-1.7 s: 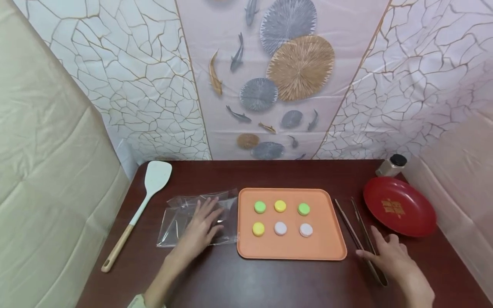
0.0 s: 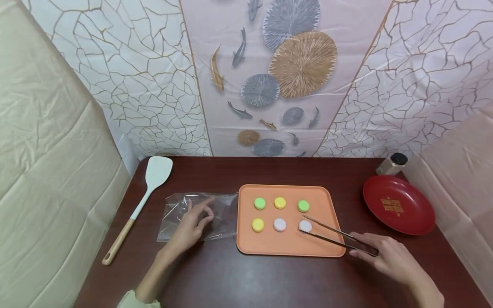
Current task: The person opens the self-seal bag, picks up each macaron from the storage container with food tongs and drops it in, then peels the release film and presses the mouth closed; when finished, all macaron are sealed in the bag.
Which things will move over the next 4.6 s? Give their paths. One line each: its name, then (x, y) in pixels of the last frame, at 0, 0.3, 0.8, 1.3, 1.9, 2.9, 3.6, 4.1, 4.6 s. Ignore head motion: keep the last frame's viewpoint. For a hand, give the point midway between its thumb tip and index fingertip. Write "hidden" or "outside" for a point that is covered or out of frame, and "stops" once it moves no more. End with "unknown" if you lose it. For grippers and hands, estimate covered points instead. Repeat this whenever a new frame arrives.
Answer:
metal food tongs: (340, 239) (341, 240) (332, 237) (278, 225) (245, 222) (214, 220) (216, 219) (229, 218) (287, 213)
pale lilac macaron: (305, 226) (305, 226) (294, 223) (243, 218) (209, 217) (178, 218) (173, 219) stops
right hand: (354, 244) (354, 246) (343, 241) (291, 229) (253, 226) (222, 221) (225, 219) (242, 220) (296, 217)

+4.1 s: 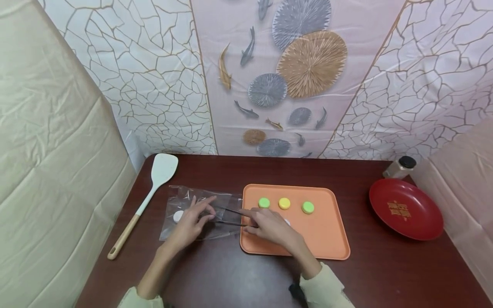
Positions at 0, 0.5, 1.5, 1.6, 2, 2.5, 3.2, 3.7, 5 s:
metal food tongs: (234, 217) (292, 214) (342, 229) (341, 229) (326, 220) (276, 222) (236, 217) (224, 213) (217, 210)
green macaron: (308, 207) (308, 207) (308, 207) (308, 207) (291, 203) (241, 212) (204, 211) (190, 201) (182, 200)
right hand: (246, 220) (301, 218) (351, 235) (351, 235) (337, 228) (288, 225) (247, 220) (234, 213) (223, 208)

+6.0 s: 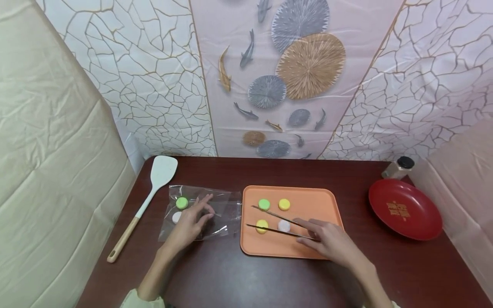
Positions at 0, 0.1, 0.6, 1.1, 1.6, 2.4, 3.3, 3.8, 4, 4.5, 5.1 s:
metal food tongs: (284, 226) (297, 228) (322, 238) (321, 242) (319, 239) (286, 225) (248, 219) (232, 220) (228, 220) (229, 222) (274, 220)
pale lilac macaron: (283, 226) (283, 226) (283, 226) (284, 227) (282, 225) (252, 213) (215, 209) hidden hidden hidden hidden
right hand: (298, 231) (309, 233) (334, 244) (333, 246) (331, 243) (300, 229) (260, 223) (241, 221) (238, 222) (240, 223) (287, 225)

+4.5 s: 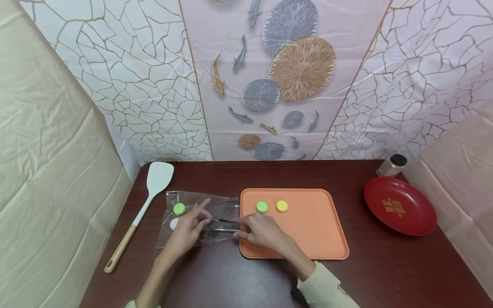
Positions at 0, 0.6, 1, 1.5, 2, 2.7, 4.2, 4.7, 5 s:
metal food tongs: (226, 225) (271, 222) (300, 215) (310, 221) (311, 221) (292, 221) (231, 217) (221, 215) (221, 215)
yellow macaron: (282, 206) (282, 206) (282, 206) (282, 206) (281, 205) (260, 207) hidden (191, 206) (192, 209)
left hand: (217, 208) (217, 209) (219, 215) (218, 211) (219, 212) (216, 210) (214, 218) stops
right hand: (238, 226) (285, 226) (315, 224) (323, 228) (323, 227) (305, 226) (244, 222) (233, 216) (233, 219)

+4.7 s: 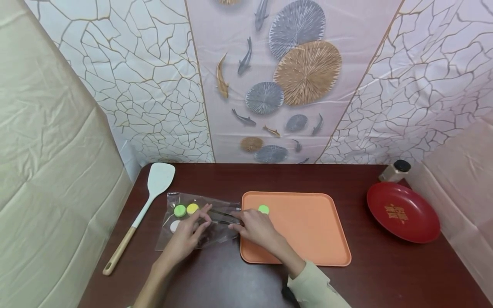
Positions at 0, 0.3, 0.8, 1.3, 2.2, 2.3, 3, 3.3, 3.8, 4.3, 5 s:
metal food tongs: (222, 217) (222, 218) (244, 225) (279, 240) (297, 244) (297, 243) (266, 229) (249, 230) (235, 232) (241, 231) (292, 222)
yellow macaron: (262, 232) (262, 232) (262, 232) (262, 232) (262, 232) (262, 231) (234, 219) (218, 222) (206, 225) stops
right hand: (235, 220) (234, 222) (258, 229) (295, 245) (310, 250) (310, 249) (282, 234) (265, 234) (252, 236) (257, 235) (305, 227)

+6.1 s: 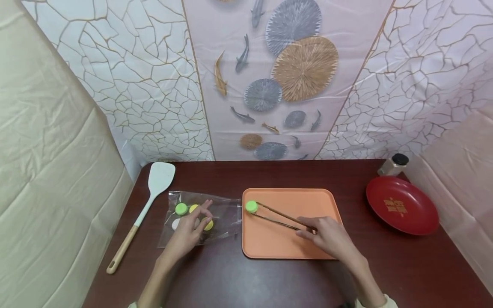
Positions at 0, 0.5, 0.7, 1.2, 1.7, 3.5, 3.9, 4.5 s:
metal food tongs: (284, 220) (251, 221) (242, 220) (237, 217) (244, 220) hidden (370, 243) (370, 243)
green macaron: (251, 206) (220, 211) (212, 210) stops
left hand: (218, 218) (216, 218) (216, 219) (216, 219) (216, 218) (233, 199) (230, 197) (225, 196)
right hand: (299, 226) (268, 226) (259, 226) (252, 220) (260, 225) unknown

